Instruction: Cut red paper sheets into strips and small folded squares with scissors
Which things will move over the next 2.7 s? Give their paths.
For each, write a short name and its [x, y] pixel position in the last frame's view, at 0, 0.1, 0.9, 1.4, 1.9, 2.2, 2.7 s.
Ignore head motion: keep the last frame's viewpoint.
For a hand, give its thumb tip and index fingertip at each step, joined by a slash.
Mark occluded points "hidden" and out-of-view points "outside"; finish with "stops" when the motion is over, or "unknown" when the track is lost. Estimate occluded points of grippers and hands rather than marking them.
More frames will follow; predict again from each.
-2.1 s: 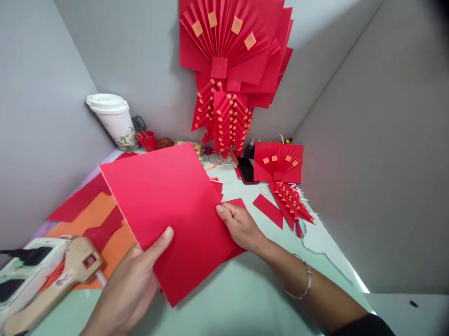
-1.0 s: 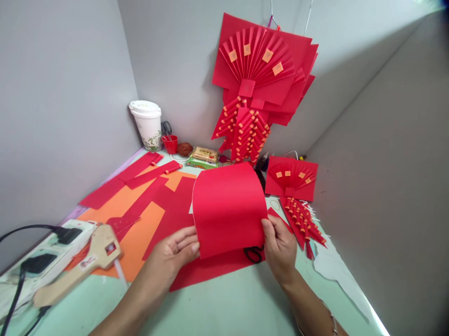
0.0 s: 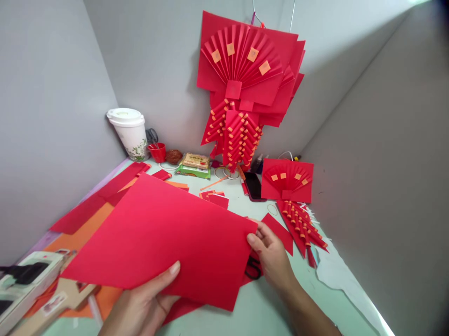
large red paper sheet: [168, 241] [172, 239] [194, 225] [194, 224] [195, 220] [195, 222] [210, 213]
left hand: [182, 258]/[177, 242] [184, 258]/[180, 244] [207, 275]/[202, 296] [204, 271]/[194, 298] [202, 270]/[190, 297] [199, 269]/[189, 297] [199, 267]/[194, 288]
right hand: [249, 232]/[246, 226] [247, 234]/[247, 240] [251, 231]/[255, 243] [250, 232]/[253, 244] [252, 234]/[257, 248] [250, 233]/[253, 243] [255, 227]/[257, 234]

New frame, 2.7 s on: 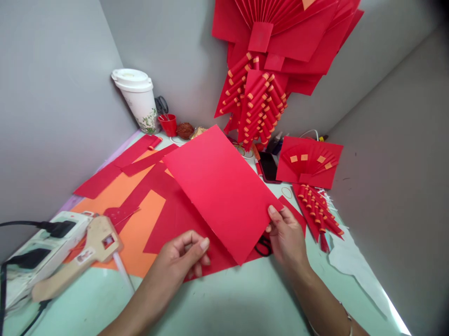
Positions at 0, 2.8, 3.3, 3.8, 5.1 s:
large red paper sheet: [222, 189] [234, 236] [263, 198] [266, 198] [163, 162]
long red paper strip: [167, 220] [167, 220] [167, 220] [167, 220] [207, 227]
right hand: [270, 207]/[270, 214] [281, 233]/[275, 223] [288, 211]/[286, 201] [293, 211]/[291, 204] [194, 152]/[200, 143]

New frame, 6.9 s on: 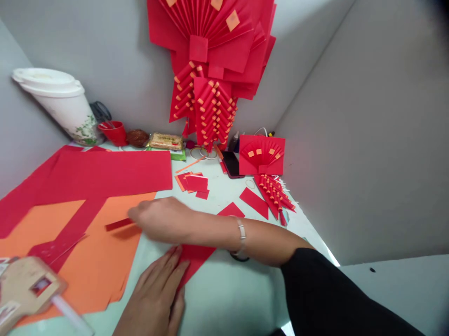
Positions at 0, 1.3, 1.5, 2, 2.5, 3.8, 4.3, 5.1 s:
long red paper strip: [200, 251] [200, 238] stops
small plain red paper rectangle: [121, 224] [197, 257] [192, 252] [176, 262] [173, 262] [160, 246] [156, 242] [180, 270]
red paper square with white tape edge: [196, 184] [196, 184] [196, 184] [194, 184] [199, 187] [209, 301] stops
left hand: [180, 289]/[189, 265] [190, 272]/[182, 254] [182, 261]/[175, 248] [168, 261]/[172, 252] [157, 257]/[163, 253] [157, 256]/[154, 255] [159, 253]/[150, 250] [173, 261]/[168, 248]
right hand: [147, 221]/[136, 225] [205, 256]/[201, 235] [208, 236]/[202, 227] [198, 182]/[199, 177] [198, 191]/[201, 182] [220, 270]/[214, 260] [243, 261]/[228, 256] [225, 254]/[215, 243]

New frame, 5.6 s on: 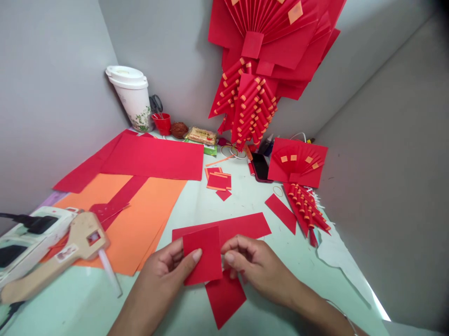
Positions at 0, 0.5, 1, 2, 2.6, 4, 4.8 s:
small plain red paper rectangle: [202, 256] [185, 258] [185, 255] [183, 258] [183, 251] [186, 255] [186, 255]
black-handled scissors: [256, 272] [255, 276] [260, 278] [244, 253] [235, 257] stops
left hand: [204, 251]/[210, 242] [190, 245]/[195, 234] [188, 243]/[195, 230] [197, 245]/[200, 236] stops
right hand: [225, 257]/[223, 260] [271, 284]/[251, 271] [285, 294]/[257, 275] [253, 272]/[237, 248] [249, 271]/[225, 248] [245, 273]/[224, 252] [246, 271]/[223, 254]

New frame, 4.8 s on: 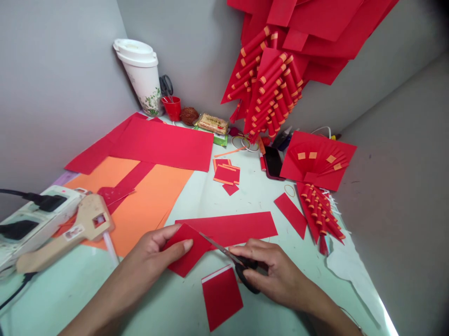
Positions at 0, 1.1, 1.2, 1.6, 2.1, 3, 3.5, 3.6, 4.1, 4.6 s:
small plain red paper rectangle: [185, 249] [189, 252] [189, 252] [189, 252] [190, 253] [187, 254] [185, 243] [186, 241] [189, 241] [190, 241]
black-handled scissors: [235, 259] [237, 258] [237, 258] [237, 259] [238, 260] [242, 240] [245, 224] stops
left hand: [194, 242]/[203, 231] [203, 249]/[209, 232] [204, 250]/[210, 232] [204, 249]/[210, 232] [204, 250]/[210, 233] [197, 245]/[204, 233] [186, 222]/[189, 221] [185, 224]/[191, 221] [186, 228]/[190, 220] [190, 231]/[191, 228]
right hand: [245, 272]/[223, 252] [246, 273]/[225, 252] [246, 273]/[225, 252] [247, 274]/[226, 253] [246, 274]/[227, 253] [247, 252]/[234, 231] [253, 239]/[246, 223] [253, 237]/[246, 224] [226, 297]/[225, 268] [229, 310]/[226, 285]

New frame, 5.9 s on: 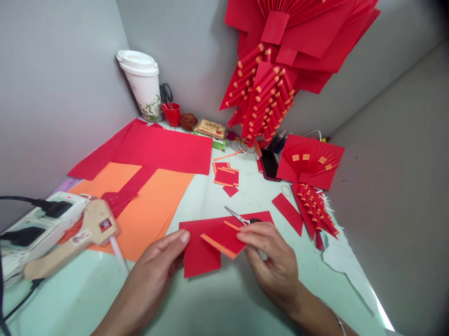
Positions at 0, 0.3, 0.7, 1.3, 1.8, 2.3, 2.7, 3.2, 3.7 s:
small plain red paper rectangle: [201, 253] [202, 257] [208, 264] [209, 270] [213, 268] stops
red paper square with white tape edge: [224, 238] [219, 246] [217, 258] [216, 263] [218, 260] stops
left hand: [193, 234]/[202, 230] [194, 242]/[205, 237] [208, 246]/[215, 247] [210, 256]/[220, 252] [207, 253]/[216, 250] [206, 255]/[215, 248] [205, 255]/[213, 249] [208, 250]/[214, 247] [208, 254]/[214, 253]
right hand: [250, 242]/[238, 239] [236, 240]/[232, 238] [224, 253]/[221, 242] [224, 252]/[218, 241] [226, 249]/[226, 233] [228, 247]/[230, 244] stops

